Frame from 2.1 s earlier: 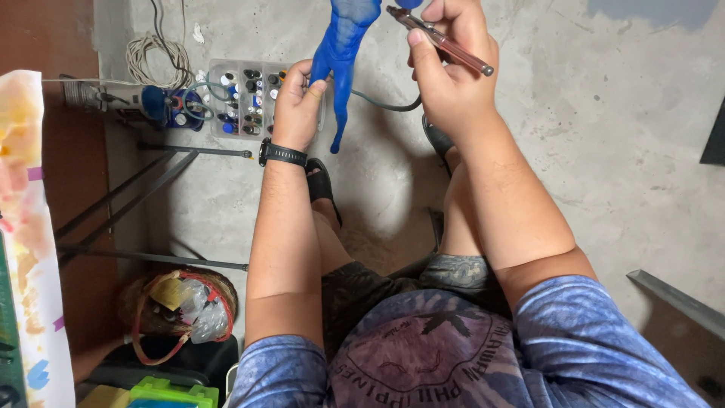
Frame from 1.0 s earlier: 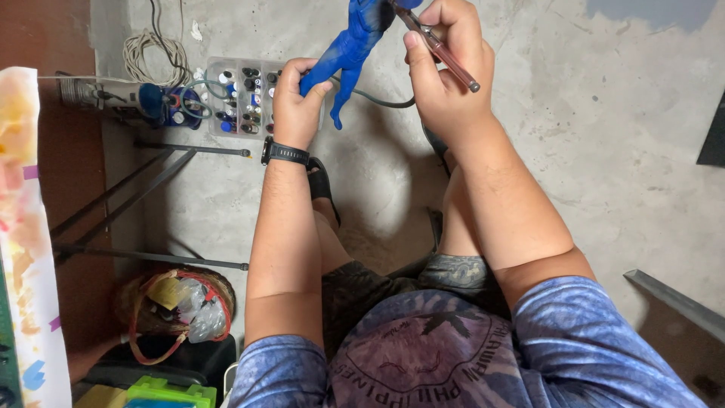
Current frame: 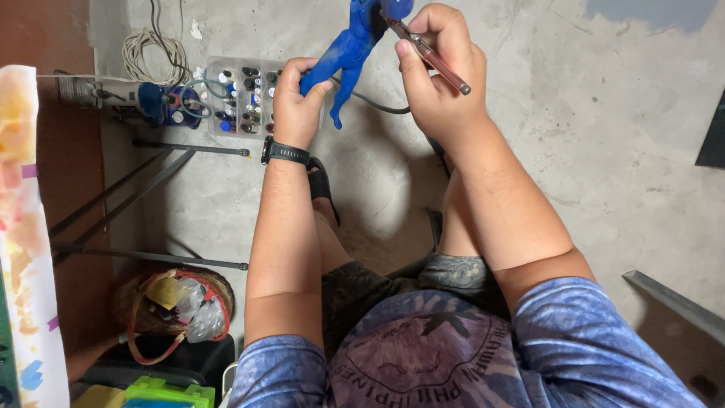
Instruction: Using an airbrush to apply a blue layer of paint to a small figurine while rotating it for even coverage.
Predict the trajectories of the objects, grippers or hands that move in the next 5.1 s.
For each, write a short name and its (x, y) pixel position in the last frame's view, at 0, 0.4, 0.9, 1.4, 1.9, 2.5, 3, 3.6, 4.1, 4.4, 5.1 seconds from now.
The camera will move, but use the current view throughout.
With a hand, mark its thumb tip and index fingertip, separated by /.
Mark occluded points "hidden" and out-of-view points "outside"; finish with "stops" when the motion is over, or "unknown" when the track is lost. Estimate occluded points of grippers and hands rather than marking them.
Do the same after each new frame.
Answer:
blue humanoid figurine: (352, 48) (344, 44) (343, 44) (338, 41) (318, 33) (318, 31) (319, 31) (319, 31) (315, 31) (317, 28) (319, 42)
red-handled airbrush with paint cup: (423, 49) (426, 48) (421, 51) (432, 42) (435, 38) (435, 39) (431, 41) (420, 50) (421, 47) (429, 37) (442, 35)
left hand: (327, 84)/(320, 68) (323, 81)/(313, 65) (322, 82)/(312, 65) (320, 81)/(308, 65) (295, 68)/(289, 65) (291, 67)/(288, 63) (290, 68)/(288, 62) (288, 70)/(287, 61) (298, 73)/(287, 59) (301, 71)/(290, 59) (309, 75)/(315, 65)
right hand: (406, 48)/(416, 37) (409, 45)/(419, 32) (403, 51)/(413, 39) (415, 37)/(427, 21) (421, 36)/(429, 19) (417, 36)/(431, 22) (413, 39)/(428, 23) (401, 48)/(416, 36) (405, 44)/(418, 26) (415, 36)/(423, 12) (428, 29)/(438, 11)

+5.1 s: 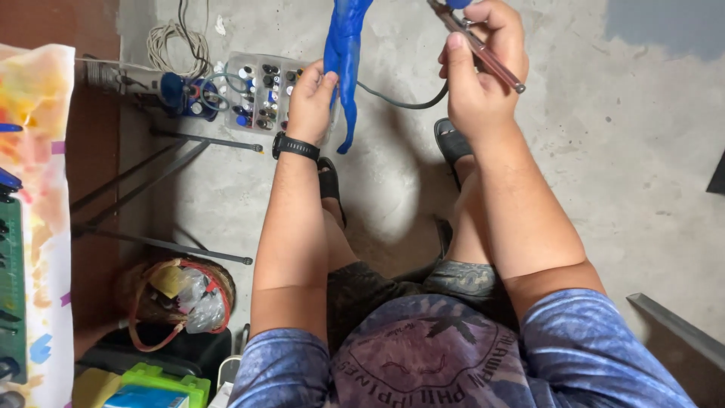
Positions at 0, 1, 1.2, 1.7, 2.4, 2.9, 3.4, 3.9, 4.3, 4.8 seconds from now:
blue humanoid figurine: (344, 43) (361, 55) (362, 54) (361, 52) (355, 49) (362, 60) (364, 60) (365, 61) (349, 37) (340, 13)
red-handled airbrush with paint cup: (472, 42) (458, 52) (457, 52) (461, 51) (482, 47) (468, 61) (477, 53) (472, 56) (495, 29) (503, 20)
left hand: (331, 74)/(339, 64) (357, 92)/(364, 88) (362, 91)/(369, 82) (361, 85)/(377, 87) (357, 86)/(375, 88) (360, 98)/(384, 101) (361, 98)/(385, 102) (363, 98)/(386, 101) (348, 76)/(347, 75) (335, 68)/(341, 52)
right hand: (459, 35)/(471, 18) (441, 48)/(455, 37) (440, 46)/(453, 37) (445, 46)/(457, 33) (467, 39)/(479, 21) (449, 57)/(464, 41) (460, 47)/(477, 34) (454, 51)/(471, 38) (484, 23)/(500, 4) (493, 14)/outside

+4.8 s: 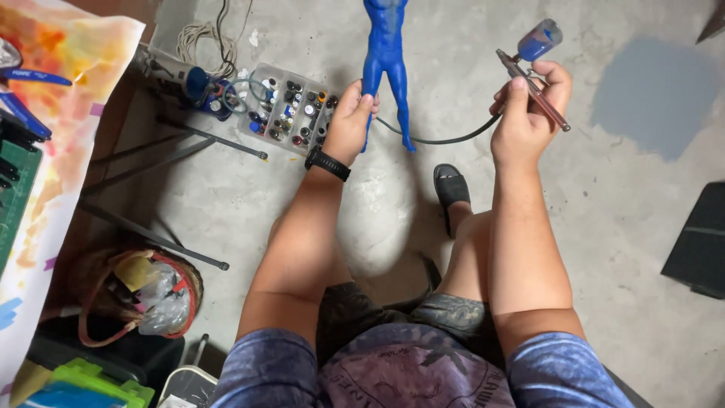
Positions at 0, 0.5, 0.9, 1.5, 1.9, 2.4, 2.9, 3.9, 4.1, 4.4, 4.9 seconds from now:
blue humanoid figurine: (384, 52) (384, 50) (391, 51) (403, 55) (404, 56) (388, 46) (410, 57) (414, 84) stops
red-handled airbrush with paint cup: (530, 87) (506, 97) (503, 98) (504, 94) (495, 95) (502, 94) (464, 106) stops
left hand: (369, 97)/(377, 84) (374, 102)/(374, 84) (372, 106)/(372, 79) (374, 110)/(380, 81) (376, 111)/(383, 83) (369, 103)/(365, 83) (385, 107)/(380, 91) (375, 100)/(387, 101) stops
right hand: (523, 81)/(535, 69) (497, 91)/(508, 79) (492, 92)/(503, 79) (493, 87)/(506, 81) (484, 89)/(496, 81) (492, 87)/(506, 76) (451, 100)/(462, 88) (448, 100)/(454, 90) stops

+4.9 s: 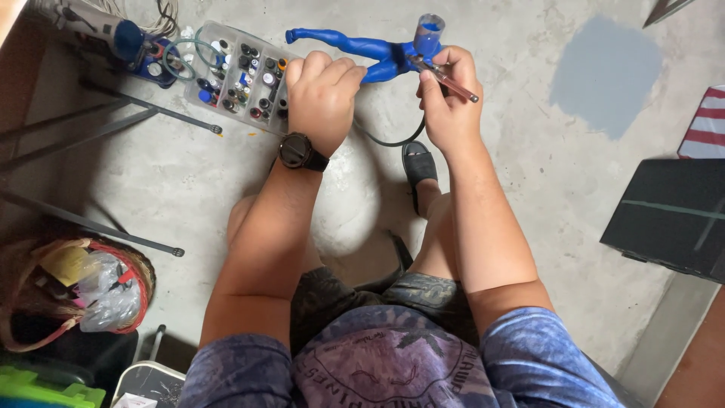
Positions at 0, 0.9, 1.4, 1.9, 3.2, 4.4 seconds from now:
red-handled airbrush with paint cup: (439, 77) (422, 82) (414, 84) (416, 82) (423, 80) (411, 79)
left hand: (349, 71)/(362, 74) (354, 76)/(364, 73) (357, 79)/(364, 71) (358, 81)/(365, 73) (356, 77)/(367, 73) (366, 81)/(375, 77)
right hand: (427, 74)/(436, 65) (410, 83)/(418, 72) (404, 84)/(409, 75) (404, 81)/(412, 72) (412, 79)/(418, 70) (399, 79)/(406, 68)

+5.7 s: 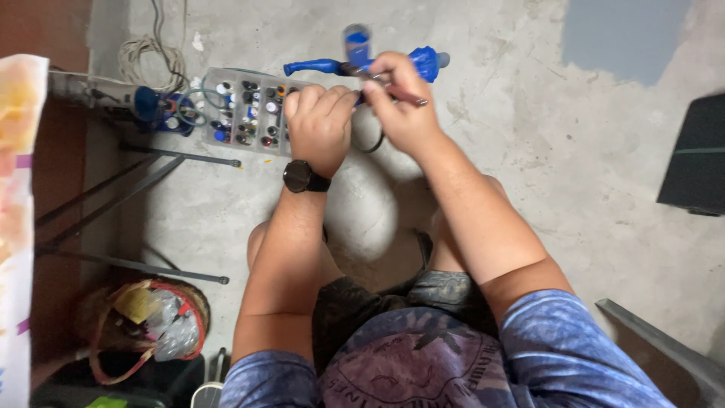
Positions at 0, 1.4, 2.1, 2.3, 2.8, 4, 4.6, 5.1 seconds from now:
blue humanoid figurine: (344, 69) (364, 61) (371, 60) (357, 53) (354, 53) (374, 51) (278, 10) (246, 2)
red-handled airbrush with paint cup: (383, 85) (405, 76) (419, 63) (431, 63) (416, 68) (429, 53) (464, 52) (441, 57)
left hand: (348, 99)/(356, 97) (328, 99)/(333, 87) (331, 99)/(332, 85) (318, 97)/(316, 81) (318, 95)/(315, 80) (327, 96)/(333, 86) (269, 80)/(258, 67) (258, 79)/(264, 70)
right hand: (370, 84)/(373, 70) (393, 79)/(397, 70) (405, 64)/(409, 44) (419, 63)/(424, 46) (404, 68)/(410, 56) (418, 51)/(426, 39) (452, 47)/(463, 33) (429, 53)/(430, 36)

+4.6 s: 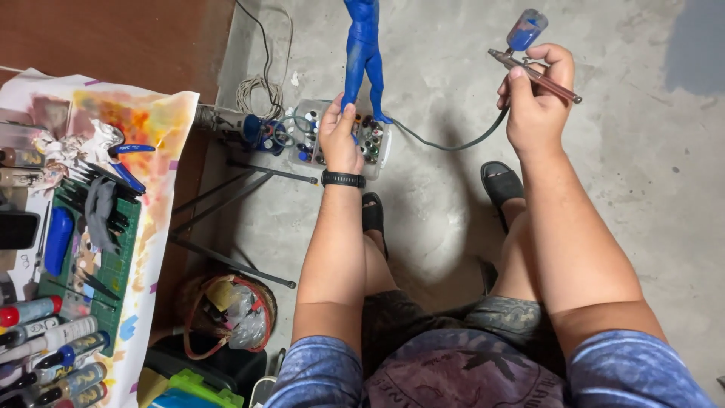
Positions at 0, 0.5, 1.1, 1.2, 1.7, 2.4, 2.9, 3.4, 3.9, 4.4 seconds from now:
blue humanoid figurine: (362, 48) (338, 43) (398, 58) (403, 66) (421, 72) (425, 74) (416, 62) (413, 76) (422, 85) (427, 83)
red-handled airbrush with paint cup: (532, 75) (509, 80) (498, 88) (498, 90) (495, 86) (495, 80) (502, 80) (517, 91) (513, 87) (505, 92)
left hand: (350, 106)/(342, 95) (341, 104)/(347, 97) (379, 108)/(372, 99) (383, 110)/(376, 100) (394, 113)/(387, 103) (396, 116)/(390, 106) (389, 115)/(392, 115) (402, 126)/(415, 128) (407, 130)/(421, 135) (408, 128)/(414, 137)
right hand: (520, 71)/(531, 57) (497, 77)/(498, 62) (487, 85)/(498, 70) (485, 85)/(497, 71) (483, 83)/(496, 72) (483, 75)/(495, 67) (490, 74)/(501, 58) (502, 88)/(510, 72) (499, 83)/(511, 73) (493, 87)/(502, 75)

